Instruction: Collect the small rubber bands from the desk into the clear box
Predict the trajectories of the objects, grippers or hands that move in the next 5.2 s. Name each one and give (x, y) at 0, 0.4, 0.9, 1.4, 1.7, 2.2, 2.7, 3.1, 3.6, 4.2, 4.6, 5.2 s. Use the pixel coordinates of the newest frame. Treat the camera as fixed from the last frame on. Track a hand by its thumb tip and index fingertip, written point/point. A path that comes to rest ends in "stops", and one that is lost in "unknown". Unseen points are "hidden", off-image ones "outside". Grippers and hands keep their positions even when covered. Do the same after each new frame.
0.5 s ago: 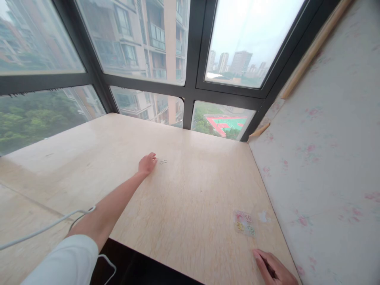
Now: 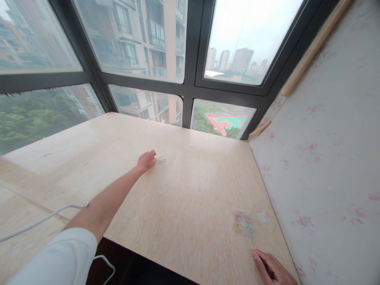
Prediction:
small dark rubber band: hidden (154, 163) (186, 166) (249, 197) (265, 226) hidden hidden hidden hidden hidden hidden hidden
small dark rubber band: (163, 161) (163, 161) (163, 161) (163, 161) (163, 161) (163, 161) (163, 161) (163, 161) (163, 161) (167, 162) (181, 171) (226, 201)
left hand: (153, 159)/(156, 156) (151, 165)/(153, 163) (187, 164)/(183, 160) (245, 197)/(241, 191) (258, 224)/(259, 225) (255, 222)/(258, 223) (196, 192)/(198, 193) (177, 185)/(179, 188) (167, 179)/(169, 185) (168, 178)/(170, 183) (168, 177)/(171, 181) (169, 177)/(171, 180)

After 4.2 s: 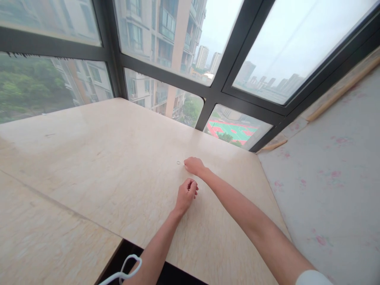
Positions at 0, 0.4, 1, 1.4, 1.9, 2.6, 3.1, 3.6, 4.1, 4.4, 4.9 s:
small dark rubber band: (185, 164) (200, 175) (253, 213) (278, 240) (280, 241) (259, 226) (257, 226) hidden hidden hidden hidden
left hand: (196, 183)/(196, 188) (196, 181)/(196, 185) (198, 182)/(197, 185) (199, 183)/(198, 185) (199, 182)/(198, 184) (199, 183)/(197, 184) (199, 182)/(197, 183) (199, 182)/(198, 183) (199, 182)/(197, 184) (200, 183)/(198, 185) (185, 171)/(184, 169)
right hand: (185, 169)/(186, 164) (198, 175)/(200, 174) (254, 213)/(253, 215) (281, 243)/(279, 247) (283, 244)/(279, 246) (265, 229)/(259, 229) (263, 227)/(256, 229) (283, 235)/(278, 237) (282, 247)/(277, 244) (280, 252)/(274, 248) (288, 267)/(285, 269)

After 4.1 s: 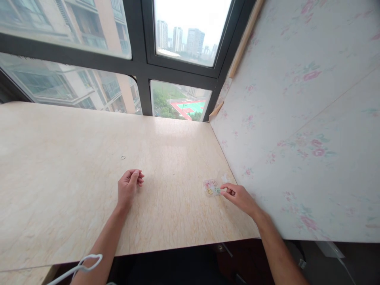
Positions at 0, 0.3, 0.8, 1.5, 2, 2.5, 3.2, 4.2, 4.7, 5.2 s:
small dark rubber band: (123, 158) (123, 158) (123, 158) (123, 158) (122, 160) (156, 161) (220, 185) hidden hidden hidden
left hand: (139, 171)/(141, 173) (140, 171)/(142, 174) (126, 165)/(126, 164) (121, 159)/(125, 153) (121, 163)/(121, 162) (155, 157)/(154, 157) (221, 186)/(222, 186) (196, 182)/(197, 184) (190, 187)/(192, 188) (188, 185)/(190, 187)
right hand: (222, 192)/(220, 191) (222, 196)/(219, 195) (228, 204)/(229, 205) (226, 203)/(228, 204) (227, 203)/(228, 203) (228, 201)/(228, 204) (231, 199)/(230, 203) (230, 199)/(230, 203) (232, 188)/(232, 180) (225, 184)/(221, 170)

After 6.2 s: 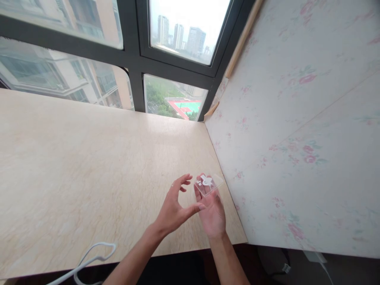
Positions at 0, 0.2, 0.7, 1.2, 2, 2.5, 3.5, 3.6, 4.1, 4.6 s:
left hand: (201, 204)/(190, 176) (207, 201)/(195, 174) (201, 200)/(199, 175) (200, 199)/(200, 179) (199, 199)/(198, 181) (197, 199)/(197, 182) (198, 196)/(195, 177) (197, 196)/(195, 178) (178, 200)/(180, 186) (151, 195)/(156, 195)
right hand: (215, 190)/(209, 175) (212, 193)/(208, 176) (212, 198)/(214, 177) (208, 200)/(210, 179) (206, 196)/(207, 178) (206, 196)/(205, 178) (204, 209)/(200, 197) (201, 213)/(196, 202) (194, 224)/(190, 233) (156, 192)/(154, 198)

